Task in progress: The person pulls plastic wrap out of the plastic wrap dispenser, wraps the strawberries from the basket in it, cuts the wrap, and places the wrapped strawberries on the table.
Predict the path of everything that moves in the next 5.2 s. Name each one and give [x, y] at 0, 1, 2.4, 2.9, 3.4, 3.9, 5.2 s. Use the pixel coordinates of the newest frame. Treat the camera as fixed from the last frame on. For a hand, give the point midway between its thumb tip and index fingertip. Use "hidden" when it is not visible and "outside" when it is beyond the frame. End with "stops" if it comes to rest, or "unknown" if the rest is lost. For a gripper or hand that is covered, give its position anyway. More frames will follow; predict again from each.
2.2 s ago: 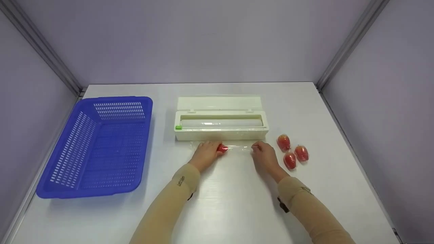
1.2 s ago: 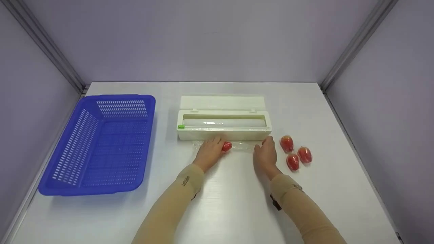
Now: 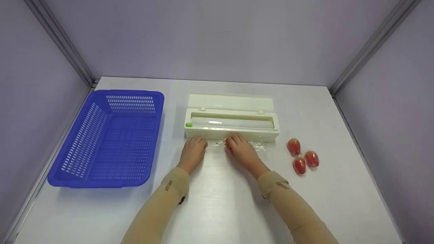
clear plastic wrap sheet: [224, 143] [223, 142] [219, 139] [233, 140] stops
left hand: [207, 145] [197, 142] [193, 122] [191, 123] [190, 123] [194, 124] [195, 124]
right hand: [229, 141] [229, 141] [224, 141] [190, 125] [191, 127] [213, 127] unknown

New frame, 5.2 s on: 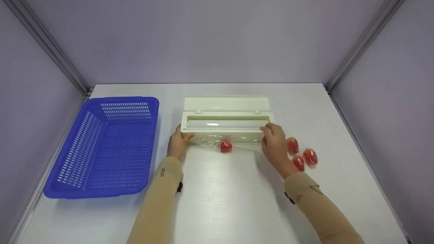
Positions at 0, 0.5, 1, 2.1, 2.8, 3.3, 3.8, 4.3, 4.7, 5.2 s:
red strawberry: [226, 146] [225, 145] hidden [228, 167] [226, 160] [227, 152] [227, 152] [223, 158] [223, 161] [230, 166]
clear plastic wrap sheet: [227, 142] [222, 142] [222, 142] [227, 161] [228, 157] [224, 153] [223, 150] [221, 157] [223, 162] [232, 167]
left hand: [191, 127] [190, 128] [187, 129] [222, 162] [220, 155] [215, 152] [213, 146] [222, 157] [223, 161] [225, 163]

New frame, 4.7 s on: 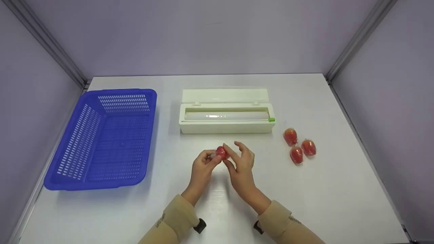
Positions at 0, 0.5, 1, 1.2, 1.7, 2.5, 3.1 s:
red strawberry: [221, 152] [228, 157] [232, 161] [234, 162] [251, 169] [307, 174] [315, 175]
clear plastic wrap sheet: [220, 152] [228, 157] [229, 161] [233, 161] [251, 168] [306, 171] [313, 172]
left hand: [221, 152] [223, 154] [221, 155] [226, 156] [247, 161] [303, 172] [314, 173]
right hand: [224, 151] [229, 153] [231, 158] [234, 158] [253, 167] [309, 172] [315, 173]

